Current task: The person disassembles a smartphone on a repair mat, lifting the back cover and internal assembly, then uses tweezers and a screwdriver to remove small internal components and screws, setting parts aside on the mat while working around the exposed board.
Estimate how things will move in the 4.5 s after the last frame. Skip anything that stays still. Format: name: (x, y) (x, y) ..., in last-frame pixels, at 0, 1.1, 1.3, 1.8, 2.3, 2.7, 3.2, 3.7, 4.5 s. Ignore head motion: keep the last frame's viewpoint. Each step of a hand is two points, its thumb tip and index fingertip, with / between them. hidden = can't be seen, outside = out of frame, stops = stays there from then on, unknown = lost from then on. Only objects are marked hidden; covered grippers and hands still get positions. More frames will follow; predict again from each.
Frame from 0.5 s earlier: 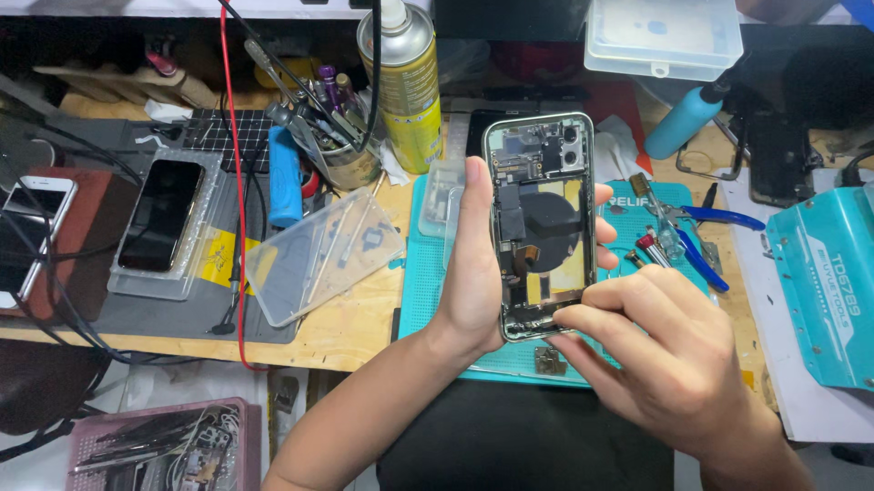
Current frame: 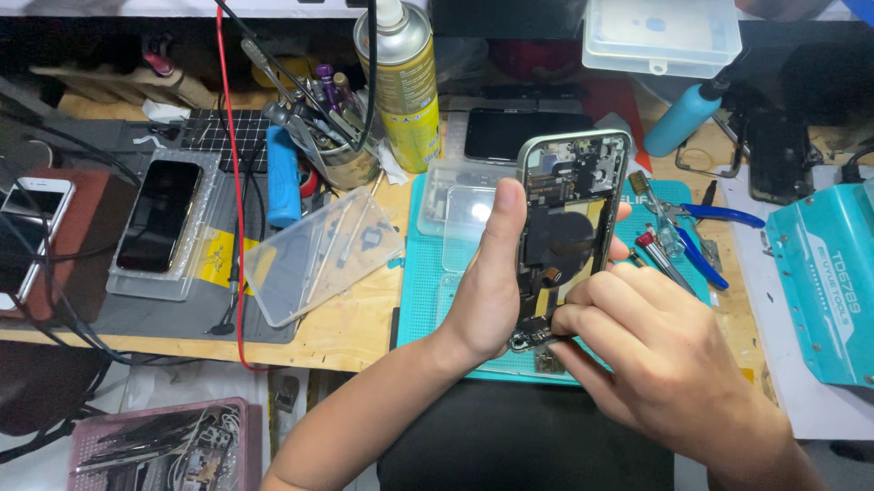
opened smartphone chassis with exposed internals: (568, 237) (541, 227) stops
left hand: (498, 183)/(612, 205) (469, 155)/(605, 191) (469, 156)/(605, 190) (470, 157)/(606, 192) (472, 159)/(605, 194) (476, 161)/(602, 193) (477, 157)/(606, 192) (472, 158)/(595, 192) (477, 156)/(596, 187)
right hand: (560, 354)/(564, 326) (555, 344)/(543, 331) (555, 346)/(542, 333) (555, 350)/(541, 331) (544, 351)/(540, 334) (543, 345)/(544, 331) (560, 350)/(550, 334) (551, 334)/(546, 322) (544, 344)/(535, 319)

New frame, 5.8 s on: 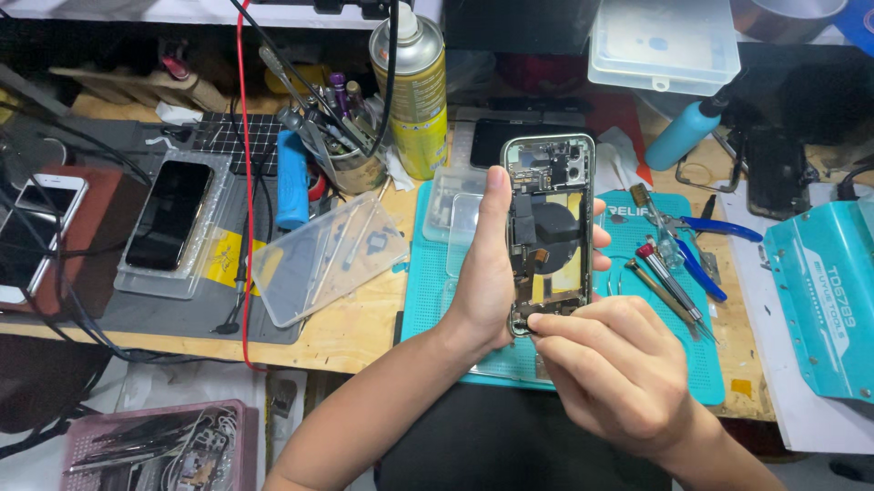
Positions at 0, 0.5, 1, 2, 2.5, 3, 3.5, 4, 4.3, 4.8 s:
opened smartphone chassis with exposed internals: (549, 235) (531, 222) (477, 219) (527, 302) (537, 358) (542, 364) (537, 362) (538, 352) (534, 358) (541, 346)
left hand: (489, 172)/(594, 203) (464, 164)/(581, 185) (398, 221)/(487, 154) (381, 248)/(487, 233) (551, 292)/(559, 272) (550, 299)/(559, 282) (542, 293)/(546, 298) (532, 288)/(546, 286) (530, 292)/(540, 300) (522, 283)/(535, 271)
right hand: (544, 348)/(546, 331) (545, 358)/(535, 328) (533, 317)/(538, 298) (609, 251)/(595, 225) (586, 284)/(574, 260) (566, 287)/(568, 269) (559, 290)/(562, 271) (558, 289)/(564, 263) (556, 288)/(562, 271) (593, 286)/(582, 244)

